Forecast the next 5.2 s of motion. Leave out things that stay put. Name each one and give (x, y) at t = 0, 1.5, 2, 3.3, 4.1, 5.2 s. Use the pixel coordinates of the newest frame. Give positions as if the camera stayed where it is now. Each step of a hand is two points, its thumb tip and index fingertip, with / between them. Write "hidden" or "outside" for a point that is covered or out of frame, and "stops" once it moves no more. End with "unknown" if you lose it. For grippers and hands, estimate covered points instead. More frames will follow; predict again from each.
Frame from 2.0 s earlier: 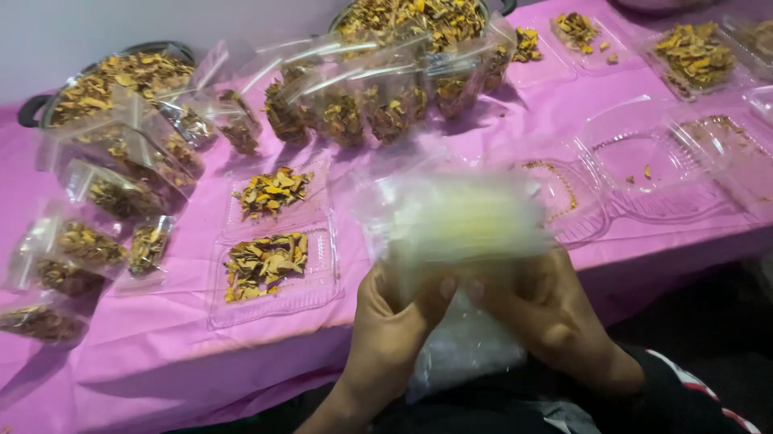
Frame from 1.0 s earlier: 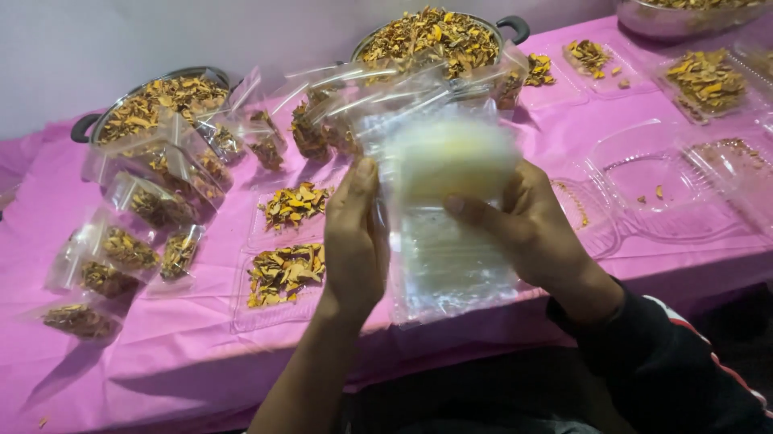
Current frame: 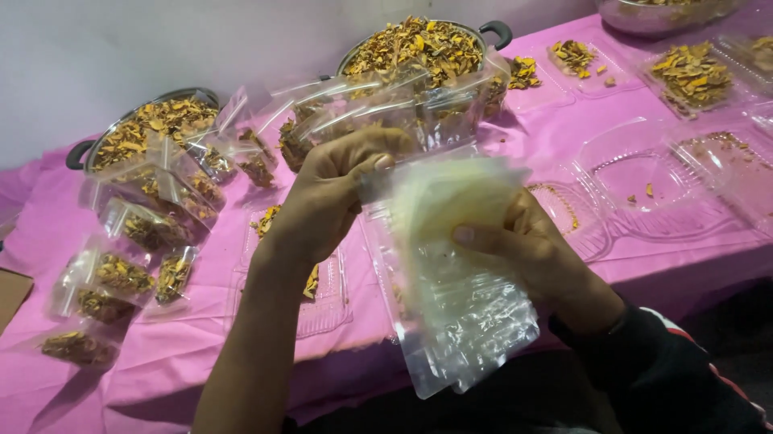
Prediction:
stack of empty clear zip bags: (449, 265) (440, 202) (415, 220) (396, 229) (378, 210) (487, 247)
left hand: (380, 163)/(406, 144) (411, 272)/(387, 233) (380, 278)/(365, 231) (363, 288)/(370, 270) (350, 265)/(356, 248) (474, 260)/(469, 235)
right hand: (456, 235)/(430, 208) (432, 213)/(441, 193) (436, 222)/(498, 113) (454, 102)/(435, 146) (436, 336)/(380, 214) (501, 248)/(496, 204)

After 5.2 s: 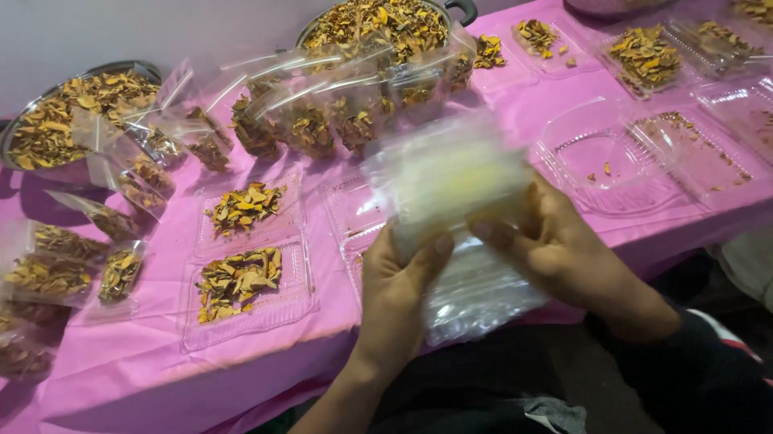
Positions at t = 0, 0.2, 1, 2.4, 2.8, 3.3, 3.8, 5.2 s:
stack of empty clear zip bags: (461, 227) (495, 220) (589, 117) (547, 134) stops
yellow-handled paintbrush: (420, 285) (420, 285) (420, 285) (420, 285) (420, 285) (368, 267) (439, 243) (443, 300)
clear clamshell container with crumbs: (360, 231) (360, 231) (360, 231) (360, 231) (360, 231) (360, 231) (374, 229) (370, 325)
left hand: (448, 240)/(442, 215) (483, 245)/(469, 225) (320, 319)/(327, 310) (386, 310)/(365, 304) (360, 316)/(341, 288) (333, 260)/(313, 248) (352, 231)/(341, 205) (339, 343)/(336, 319)
right hand: (476, 227)/(469, 182) (520, 208)/(499, 188) (597, 121)/(607, 101) (512, 263)/(500, 239) (467, 285)/(456, 257) (414, 263)/(421, 263) (484, 265)/(482, 255) (459, 307)/(447, 256)

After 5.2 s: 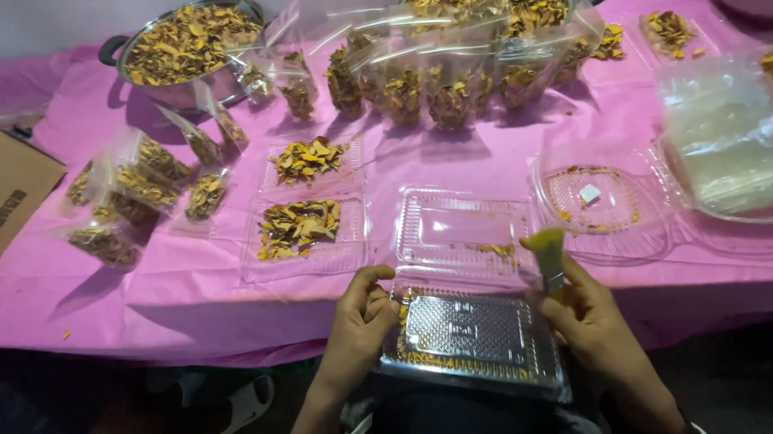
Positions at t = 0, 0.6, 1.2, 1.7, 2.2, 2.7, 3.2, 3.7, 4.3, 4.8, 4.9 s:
yellow-handled paintbrush: (553, 280) (564, 276) (573, 282) (611, 293) (624, 251) (620, 250) (413, 154) (388, 148) (526, 268) (526, 234) (480, 234)
clear clamshell container with crumbs: (469, 287) (465, 290) (469, 290) (477, 295) (492, 260) (487, 265) (338, 208) (312, 213) (320, 201) stops
clear clamshell container of dried yellow slices: (307, 197) (307, 197) (305, 195) (323, 199) (405, 198) (446, 204) (457, 204) stops
left hand: (398, 302)/(398, 279) (322, 268)/(332, 263) (264, 185)/(270, 183) (274, 198)/(290, 186) (359, 191)/(367, 190) (398, 199)/(402, 194) (270, 223)/(288, 229) (250, 225)/(251, 217) (397, 233)/(387, 214) (426, 250)/(428, 236) (420, 250)/(424, 237)
right hand: (528, 298)/(523, 245) (525, 290)/(512, 280) (532, 296)/(519, 283) (563, 307)/(543, 288) (573, 271)/(558, 251) (572, 266)/(552, 250) (388, 191)/(386, 179) (380, 171)/(371, 147) (533, 289)/(522, 249) (526, 259)/(526, 249) (488, 259)/(470, 227)

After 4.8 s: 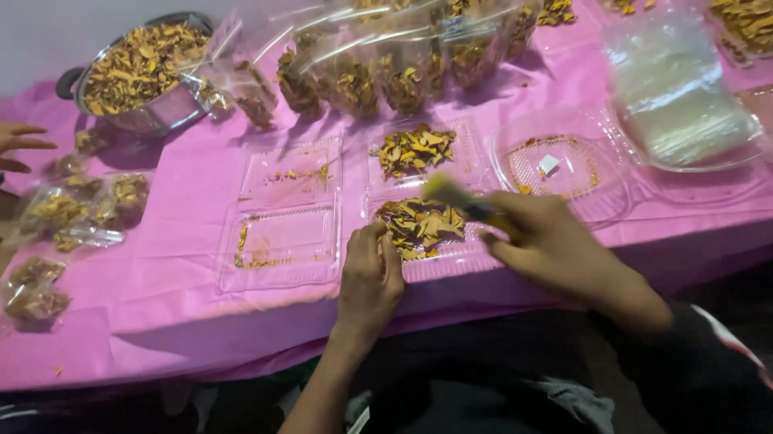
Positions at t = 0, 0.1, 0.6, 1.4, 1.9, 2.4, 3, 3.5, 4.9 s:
yellow-handled paintbrush: (486, 213) (441, 221) (433, 220) (434, 202) stops
bunch of large zip bags of dried slices: (408, 66) (408, 66) (408, 66) (408, 66) (395, 62) (396, 67) (387, 8) outside (99, 191)
left hand: (388, 243)/(389, 229) (383, 244)/(386, 230) (360, 282)/(362, 268) (320, 250)/(323, 239) (326, 58)/(317, 31) (339, 42)/(346, 43) outside outside (53, 162)/(37, 140)
right hand: (482, 239)/(482, 230) (445, 244)/(425, 215) (435, 245)/(432, 225) (438, 140)/(421, 114) (392, 54)/outside (416, 37)/(419, 21) outside outside (179, 113)/(132, 66)

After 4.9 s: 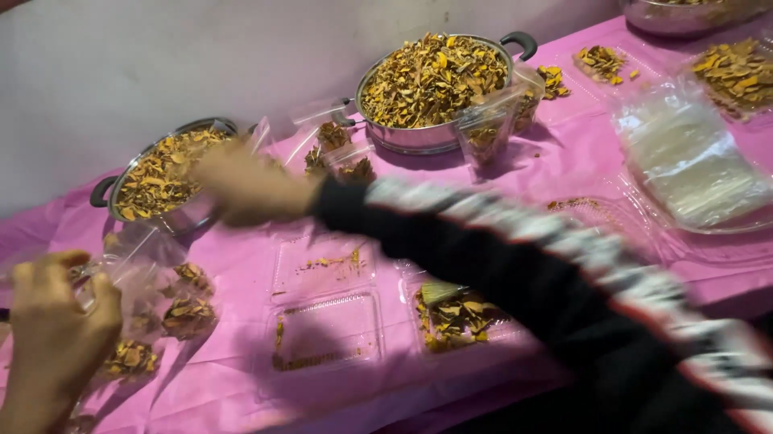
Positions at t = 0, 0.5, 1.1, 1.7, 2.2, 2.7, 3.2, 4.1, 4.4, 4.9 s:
bunch of large zip bags of dried slices: (145, 301) (116, 301) stops
bunch of zip bags of dried slices: (498, 121) (493, 124) (490, 125) (494, 127) (390, 113) (196, 246) (192, 290) (249, 280) stops
bunch of zip bags of dried slices: (338, 163) (338, 163) (338, 163) (352, 168) (188, 201) (25, 381) (124, 291) hidden hidden hidden
left hand: (105, 280)/(90, 260) (274, 184)/(271, 182) (326, 160)/(285, 121) (325, 160)/(337, 166) (146, 192)/(158, 175) (113, 188)/(179, 132) (54, 268)/(79, 272) (148, 231)/(145, 222) (267, 166)/(225, 137) (244, 172)/(250, 177)
right hand: (221, 217)/(181, 182) (497, 125)/(491, 101) (504, 114)/(493, 100) (510, 112)/(512, 113) (410, 77)/(413, 80) (223, 205)/(210, 216) (195, 252)/(195, 261) (238, 160)/(200, 136) (333, 128)/(333, 119) (345, 122)/(332, 129)

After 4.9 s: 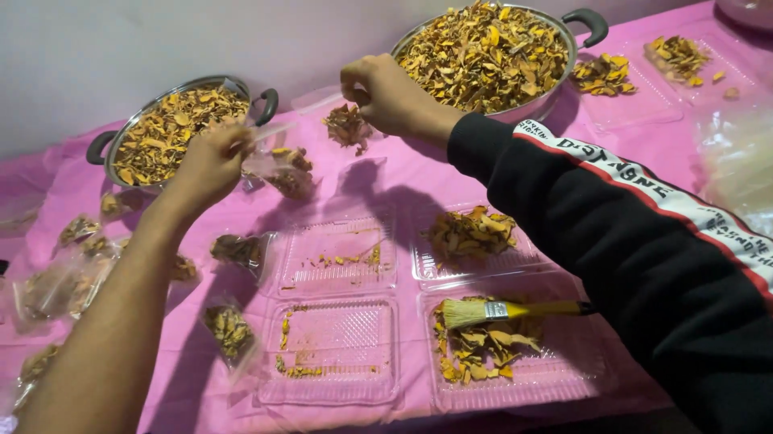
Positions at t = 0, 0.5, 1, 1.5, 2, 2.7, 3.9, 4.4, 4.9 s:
small zip bag of dried slices: (345, 123) (353, 141) (360, 145) (377, 144) (370, 146) (371, 143) (85, 169) hidden hidden
pair of small zip bags of dried slices: (285, 170) (284, 193) (300, 202) (305, 192) (285, 172) (161, 210) (163, 260) hidden hidden
left hand: (249, 149)/(256, 155) (279, 211)/(267, 169) (288, 262)/(277, 227) (295, 247)/(291, 232) (247, 163)/(235, 164) (89, 211)/(138, 151) (74, 150)/(62, 166) (179, 142)/(171, 161) (228, 170)/(218, 162)
right hand: (372, 103)/(356, 111) (368, 119)/(369, 126) (373, 121)/(374, 128) (392, 130)/(380, 118) (391, 131)/(377, 117) (399, 130)/(401, 138) (353, 123)/(340, 124) (402, 126)/(407, 137) (418, 152)/(406, 156)

